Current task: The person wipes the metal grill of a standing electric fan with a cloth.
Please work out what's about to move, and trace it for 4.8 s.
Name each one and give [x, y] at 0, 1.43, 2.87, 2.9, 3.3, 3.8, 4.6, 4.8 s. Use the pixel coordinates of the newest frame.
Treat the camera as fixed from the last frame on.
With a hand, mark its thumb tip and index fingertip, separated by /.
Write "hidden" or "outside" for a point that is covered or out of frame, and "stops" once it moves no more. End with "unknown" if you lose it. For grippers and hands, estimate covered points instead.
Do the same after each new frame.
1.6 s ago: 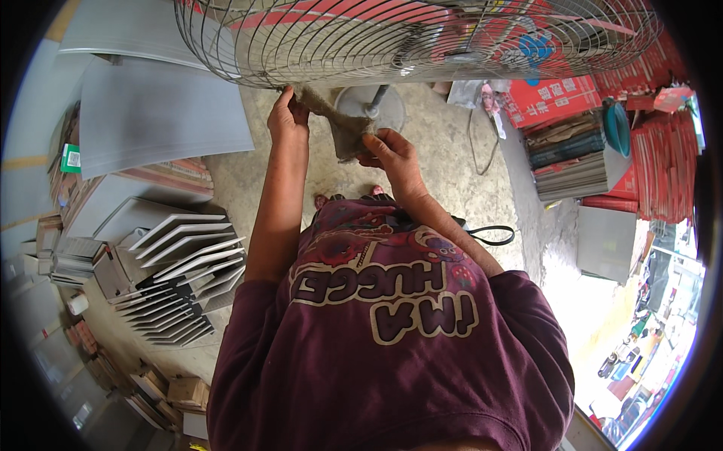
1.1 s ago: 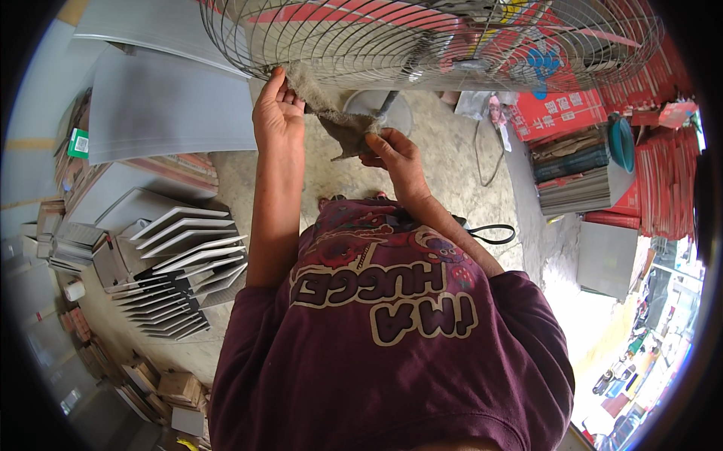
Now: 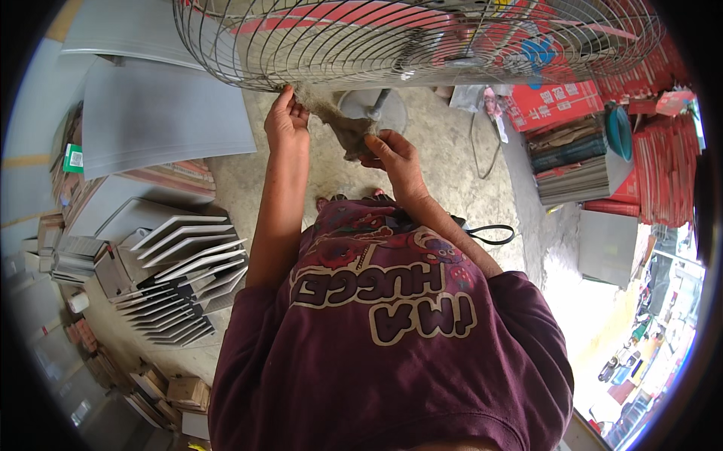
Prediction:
grey-brown cleaning cloth: [341, 124] [352, 124] [348, 123] [349, 124] [354, 122] [346, 120] [366, 126] [365, 120]
left hand: [290, 86]/[288, 86] [301, 89]/[302, 88] [302, 88]/[301, 89] [304, 88]/[303, 89] [303, 82]/[301, 82] [298, 75]/[295, 73] [316, 85]/[316, 84] [315, 80]/[313, 80]
right hand: [373, 138]/[369, 141] [384, 138]/[379, 141] [380, 136]/[377, 138] [381, 136]/[377, 139] [387, 139]/[382, 141] [385, 137]/[378, 139] [396, 143]/[391, 144] [397, 141]/[391, 143]

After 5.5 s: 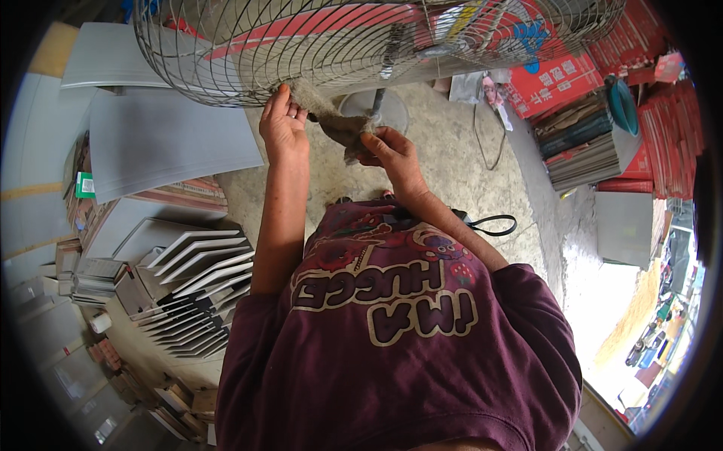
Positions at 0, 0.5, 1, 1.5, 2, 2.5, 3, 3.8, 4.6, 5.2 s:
grey-brown cleaning cloth: [333, 122] [352, 128] [342, 119] [342, 119] [352, 125] [350, 118] [346, 118] [361, 122] stops
left hand: [284, 88]/[282, 88] [309, 93]/[308, 94] [292, 79]/[289, 81] [297, 86]/[294, 86] [311, 91]/[309, 93] [305, 84]/[305, 85] [302, 81]/[299, 81] [319, 85]/[318, 87] [319, 83]/[317, 84] [319, 76]/[317, 76]
right hand: [368, 135]/[366, 139] [379, 139]/[375, 141] [379, 134]/[375, 136] [374, 132]/[370, 135] [379, 134]/[376, 138] [380, 133]/[377, 136] [377, 133]/[374, 136] [388, 135]/[384, 138] stops

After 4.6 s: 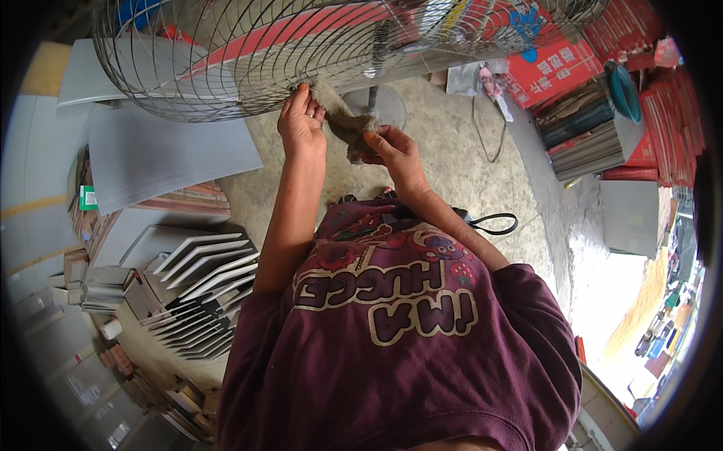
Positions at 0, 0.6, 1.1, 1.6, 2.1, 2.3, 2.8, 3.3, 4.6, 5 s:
grey-brown cleaning cloth: [345, 122] [346, 118] [350, 123] [358, 120] [348, 111] [349, 113] [313, 107] [312, 105] [337, 101] [334, 94]
left hand: [304, 86]/[303, 87] [303, 80]/[302, 80] [312, 84]/[312, 83] [317, 81]/[316, 80] [310, 76]/[310, 77] [302, 88]/[301, 89] [266, 131]/[267, 130] [265, 126]/[265, 122] [292, 115]/[293, 116] [287, 113]/[288, 112]
right hand: [371, 133]/[369, 136] [375, 134]/[372, 135] [374, 133]/[370, 135] [381, 132]/[378, 135] [376, 125]/[373, 128] [378, 113]/[374, 117] [355, 81]/[356, 84] [347, 69]/[350, 72] [371, 77]/[372, 79] [364, 58]/[368, 64]

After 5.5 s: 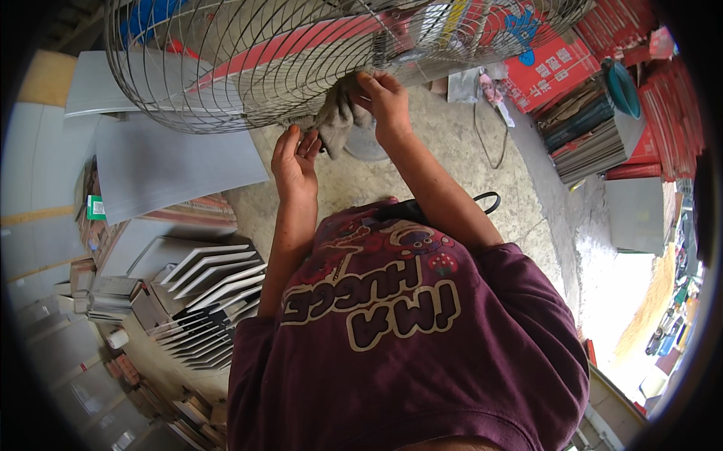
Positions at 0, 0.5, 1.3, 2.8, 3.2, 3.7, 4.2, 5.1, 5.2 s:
grey-brown cleaning cloth: [336, 113] [331, 120] [338, 98] [323, 148] [325, 152] [316, 146] [339, 135] [332, 141] [335, 144]
left hand: [294, 129]/[294, 128] [274, 131]/[275, 129] [305, 134]/[309, 127] [223, 183]/[223, 178] [229, 183]/[227, 174] [227, 186]/[218, 172] [260, 183]/[257, 180] [284, 193]/[282, 189] [283, 191]/[281, 187]
right hand: [363, 75]/[364, 77] [377, 82]/[374, 82] [368, 50]/[358, 55] [436, 79]/[432, 72] [423, 93]/[410, 89] [407, 111]/[405, 97] [398, 83]/[394, 89] [372, 79]/[369, 84] [370, 78]/[367, 82]

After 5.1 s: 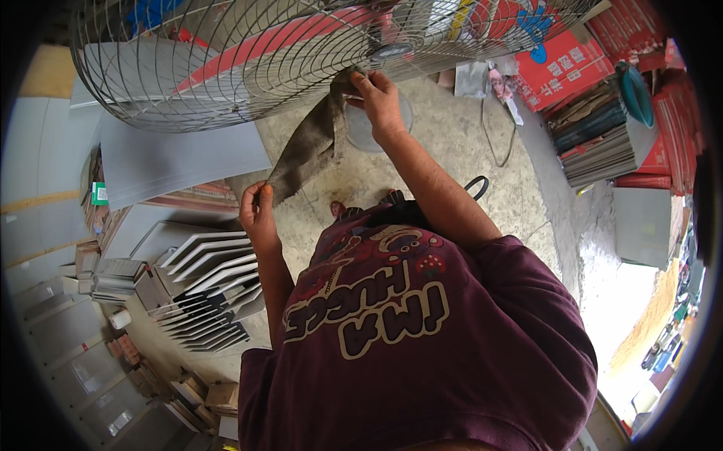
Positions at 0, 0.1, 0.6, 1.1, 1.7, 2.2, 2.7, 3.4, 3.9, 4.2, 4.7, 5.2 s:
grey-brown cleaning cloth: [313, 136] [315, 140] [302, 135] [299, 131] [297, 134] [287, 137] [282, 140] [269, 128] [274, 130] [276, 124] [300, 117] [301, 116]
left hand: [266, 187]/[265, 183] [265, 185]/[264, 181] [254, 161]/[256, 157] [253, 155]/[255, 150] [248, 152]/[251, 149] [240, 158]/[243, 155] [236, 156]/[239, 152] [228, 141]/[229, 135] [259, 130]/[256, 119] [258, 134]/[256, 117] [189, 435]/outside [191, 426]/outside
right hand: [354, 74]/[352, 79] [352, 74]/[350, 77] [348, 78]/[347, 81] [340, 77]/[338, 78] [335, 84]/[335, 86] [323, 86]/[324, 86] [320, 86]/[320, 88] [305, 88]/[304, 88] [275, 127]/[281, 115] [281, 123]/[287, 110] [299, 112]/[302, 104] [302, 108]/[304, 102]

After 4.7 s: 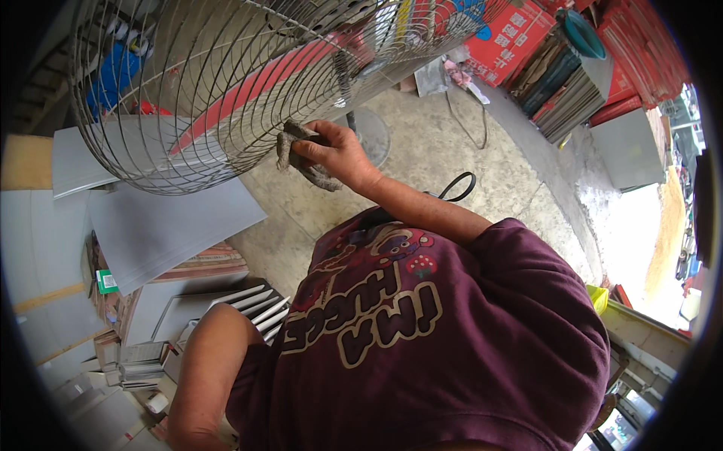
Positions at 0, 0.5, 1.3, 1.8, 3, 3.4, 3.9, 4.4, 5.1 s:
left hand: outside outside [306, 173]/[292, 159] [304, 165]/[300, 162] [274, 148]/[280, 145] [257, 152]/[265, 148] [259, 164]/[266, 159] [241, 164]/[248, 158] [255, 159]/[261, 160]
right hand: [299, 147]/[297, 139] [299, 142]/[298, 137] [306, 151]/[307, 148] [315, 149]/[311, 152] [345, 143]/[341, 148] [343, 143]/[339, 147] [342, 143]/[337, 146] [340, 144]/[336, 148] [338, 147]/[335, 152]

